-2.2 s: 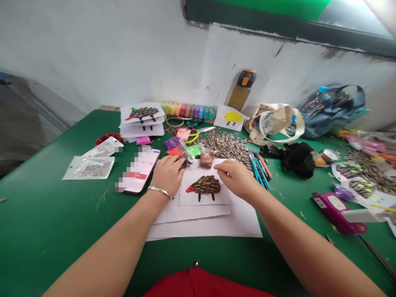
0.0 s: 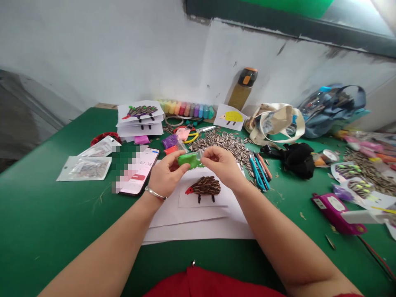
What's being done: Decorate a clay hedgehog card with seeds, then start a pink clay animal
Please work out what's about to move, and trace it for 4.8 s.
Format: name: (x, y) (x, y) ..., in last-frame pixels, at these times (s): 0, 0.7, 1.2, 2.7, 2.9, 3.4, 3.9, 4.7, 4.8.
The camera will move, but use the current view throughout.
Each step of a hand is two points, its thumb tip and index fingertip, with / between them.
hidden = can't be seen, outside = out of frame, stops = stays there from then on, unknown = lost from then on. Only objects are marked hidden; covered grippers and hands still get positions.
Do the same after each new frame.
bag of green clay: (190, 160) (193, 165) (192, 163) (195, 167) (196, 169) (194, 168) (196, 169) (199, 170) (199, 170)
left hand: (189, 165)/(186, 153) (191, 169)/(188, 160) (191, 168)/(186, 160) (197, 171)/(193, 164) (197, 172)/(194, 164) (197, 171)/(194, 164) (197, 171)/(195, 165) stops
right hand: (203, 159)/(205, 160) (208, 165)/(209, 169) (211, 163)/(208, 161) (208, 168)/(200, 164) (207, 170)/(202, 171) (205, 170)/(204, 174) (207, 169)/(206, 173) (210, 172)/(211, 175) (210, 171)/(211, 174)

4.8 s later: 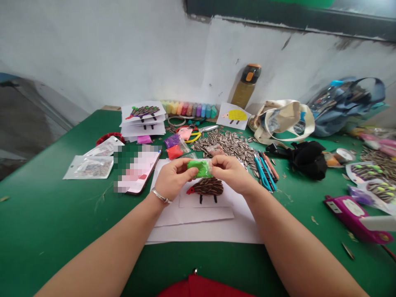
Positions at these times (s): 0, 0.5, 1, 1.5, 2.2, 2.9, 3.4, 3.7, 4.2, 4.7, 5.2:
bag of green clay: (200, 168) (196, 165) (196, 165) (197, 162) stops
left hand: (200, 170)/(198, 165) (197, 166)/(194, 162) (197, 166)/(193, 162) (197, 164)/(193, 160) stops
right hand: (211, 170)/(212, 173) (208, 169)/(204, 172) (209, 166)/(206, 169) (212, 160)/(210, 164) (218, 154)/(214, 153) (219, 150)/(223, 158) (218, 154)/(215, 155) (217, 155)/(218, 159) (218, 152)/(223, 160) (217, 154)/(218, 164) (218, 153)/(214, 157)

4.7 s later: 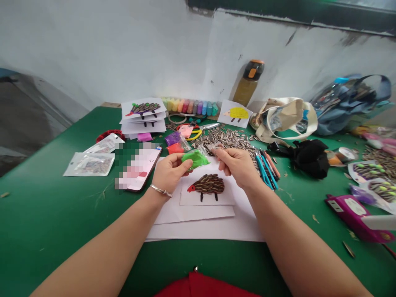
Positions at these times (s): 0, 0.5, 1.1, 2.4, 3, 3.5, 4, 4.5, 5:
small green clay piece: hidden (214, 155) hidden hidden hidden (193, 165) (201, 170) hidden hidden
left hand: (195, 160)/(191, 157) (195, 160)/(191, 158) (195, 159)/(191, 157) (188, 162)/(184, 150) (210, 173)/(212, 179) (193, 158)/(194, 166) (204, 170)/(201, 168) (208, 177)/(205, 173) (215, 183)/(216, 181)
right hand: (218, 152)/(219, 162) (219, 151)/(215, 155) (218, 150)/(217, 164) (226, 165)/(224, 160) (208, 180)/(198, 167) (251, 157)/(245, 148) (234, 165)/(227, 155) (233, 166)/(226, 154) (209, 186)/(199, 174)

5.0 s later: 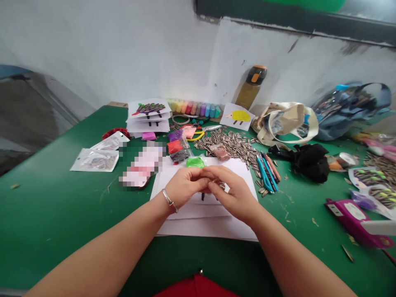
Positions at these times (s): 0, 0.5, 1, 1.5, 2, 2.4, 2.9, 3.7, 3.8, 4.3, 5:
small green clay piece: hidden hidden hidden hidden hidden hidden hidden hidden hidden (221, 171) (213, 175)
left hand: (217, 181)/(218, 179) (218, 175)/(214, 188) (210, 167)/(205, 182) (217, 174)/(208, 192) (217, 177)/(214, 189) (214, 172)/(216, 185) (213, 171)/(215, 183) (213, 172)/(219, 175) (213, 172)/(218, 173) (201, 169)/(204, 168) (203, 176)/(205, 178)
right hand: (211, 184)/(202, 172) (210, 182)/(201, 172) (219, 175)/(211, 164) (209, 183)/(198, 184) (208, 180)/(200, 170) (211, 180)/(201, 180) (209, 180)/(199, 178) (212, 177)/(206, 174) (214, 176)/(207, 172) (222, 174)/(219, 169) (209, 181)/(208, 185)

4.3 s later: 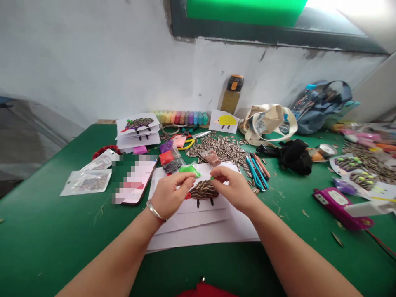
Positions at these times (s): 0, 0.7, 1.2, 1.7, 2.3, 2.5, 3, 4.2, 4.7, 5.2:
bag of green clay: (189, 171) (189, 171) (189, 171) (189, 171) (189, 171) (189, 171) (190, 171) (199, 177) (196, 179) (198, 191)
small green clay piece: (212, 177) (205, 182) (201, 185) stops
left hand: (193, 178)/(196, 177) (196, 185)/(199, 186) (195, 184)/(198, 186) (195, 186)/(198, 186) (195, 185)/(198, 186) (193, 182)/(195, 182) (186, 178)/(187, 167) (201, 185)/(201, 175) (198, 185)/(200, 176) (202, 183)/(206, 179)
right hand: (214, 181)/(211, 175) (203, 188)/(203, 192) (212, 188)/(202, 189) (210, 189)/(201, 190) (211, 190)/(202, 193) (214, 185)/(204, 186) (215, 183)/(205, 184) (215, 176)/(211, 173) (213, 183)/(206, 183) (211, 186)/(203, 180)

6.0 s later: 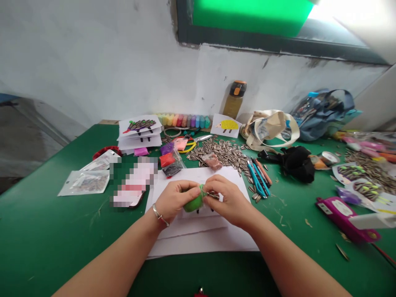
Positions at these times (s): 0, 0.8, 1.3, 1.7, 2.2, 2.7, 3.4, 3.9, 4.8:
bag of green clay: (194, 199) (195, 197) (196, 193) (190, 182) (184, 172) stops
small green clay piece: hidden hidden hidden (222, 171) (216, 178) (215, 176) (215, 176) hidden hidden
left hand: (204, 190)/(205, 191) (203, 188)/(203, 187) (199, 183)/(198, 182) unknown
right hand: (207, 198)/(205, 198) (208, 197)/(204, 198) (210, 196)/(212, 196) (225, 170)/(224, 175) (219, 177)/(218, 173) (217, 177)/(215, 174) (216, 178)/(216, 177) (218, 176)/(219, 181) (214, 178)/(211, 177)

